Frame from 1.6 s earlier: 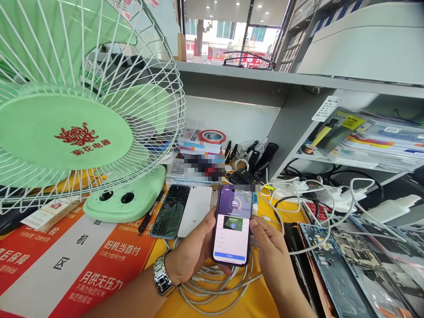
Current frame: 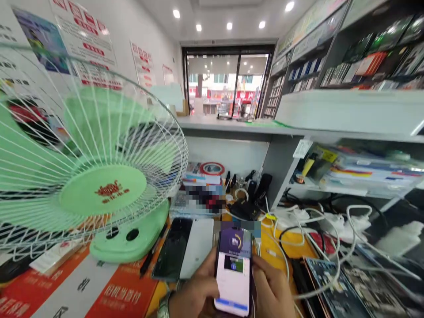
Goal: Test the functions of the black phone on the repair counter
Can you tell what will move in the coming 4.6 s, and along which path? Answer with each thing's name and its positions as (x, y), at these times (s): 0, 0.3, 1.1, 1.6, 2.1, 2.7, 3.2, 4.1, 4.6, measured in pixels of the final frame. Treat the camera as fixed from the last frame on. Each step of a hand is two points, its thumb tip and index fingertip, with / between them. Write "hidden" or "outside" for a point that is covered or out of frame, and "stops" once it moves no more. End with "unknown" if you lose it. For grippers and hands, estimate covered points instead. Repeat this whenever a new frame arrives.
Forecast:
left hand: (226, 307)/(236, 249) (226, 291)/(235, 252) (228, 293)/(234, 251) (228, 292)/(234, 251) (228, 291)/(234, 253) (219, 291)/(234, 251) stops

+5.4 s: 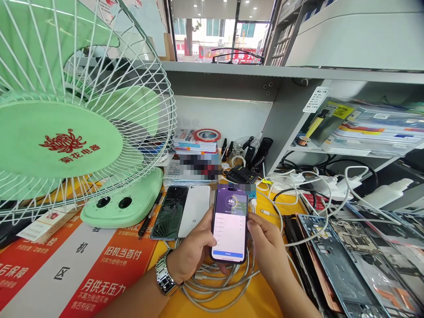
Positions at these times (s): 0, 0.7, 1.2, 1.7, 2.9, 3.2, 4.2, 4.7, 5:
right hand: (246, 219)/(233, 222) (246, 220)/(234, 225) (247, 220)/(238, 231) (243, 220)/(234, 226) (246, 219)/(232, 219) (245, 220)/(233, 221) unknown

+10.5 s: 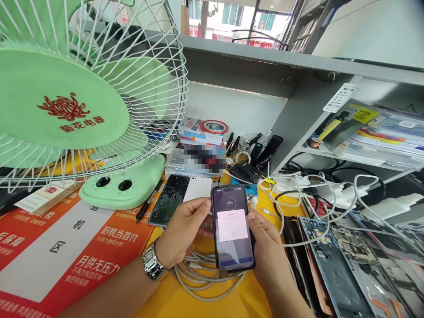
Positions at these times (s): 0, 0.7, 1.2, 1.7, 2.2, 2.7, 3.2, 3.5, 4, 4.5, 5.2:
black smartphone: (232, 227) (232, 225) (230, 223) (234, 220) (232, 213) (231, 209) (230, 208) (228, 209) stops
left hand: (217, 201)/(224, 207) (217, 202)/(213, 207) (215, 201)/(214, 205) (216, 204)/(220, 198) (220, 211)/(227, 201) (219, 208)/(225, 200) (219, 208)/(226, 200) (213, 204)/(225, 200) (210, 202)/(222, 196) (214, 204)/(224, 198) (215, 210)/(225, 195)
right hand: (246, 212)/(236, 210) (247, 211)/(235, 210) (245, 212)/(234, 207) (250, 210)/(242, 207) (238, 217)/(238, 196) (228, 235)/(242, 190) (230, 238)/(240, 190) (234, 240)/(231, 198) (231, 239)/(226, 201) (232, 239)/(227, 202) (223, 235)/(230, 198)

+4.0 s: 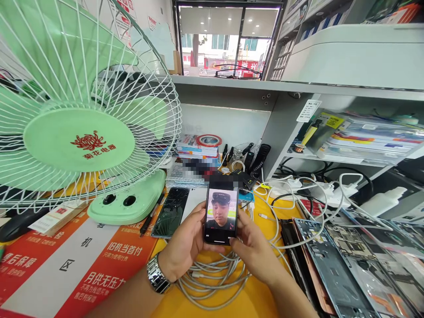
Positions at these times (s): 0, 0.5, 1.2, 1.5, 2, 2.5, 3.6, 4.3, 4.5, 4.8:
left hand: (207, 208)/(219, 203) (210, 210)/(220, 204) (211, 216)/(221, 202) (211, 214)/(221, 203) (210, 212)/(221, 203) (207, 211)/(217, 202) (208, 212)/(218, 200) (207, 209)/(220, 205) stops

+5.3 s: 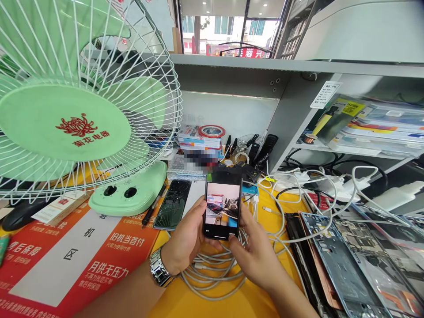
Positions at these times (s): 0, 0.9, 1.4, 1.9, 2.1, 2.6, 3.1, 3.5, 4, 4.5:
black smartphone: (223, 206) (224, 207) (223, 207) (223, 207) (223, 207) (228, 212) stops
left hand: (209, 200)/(222, 193) (211, 202)/(224, 199) (210, 203)/(222, 195) (211, 204)/(221, 195) (211, 204)/(221, 195) (217, 209)/(227, 199) stops
right hand: (232, 238)/(228, 197) (234, 242)/(227, 198) (233, 242)/(226, 200) (234, 241)/(227, 199) (233, 242)/(226, 200) (229, 225)/(231, 204) (232, 223)/(231, 202) stops

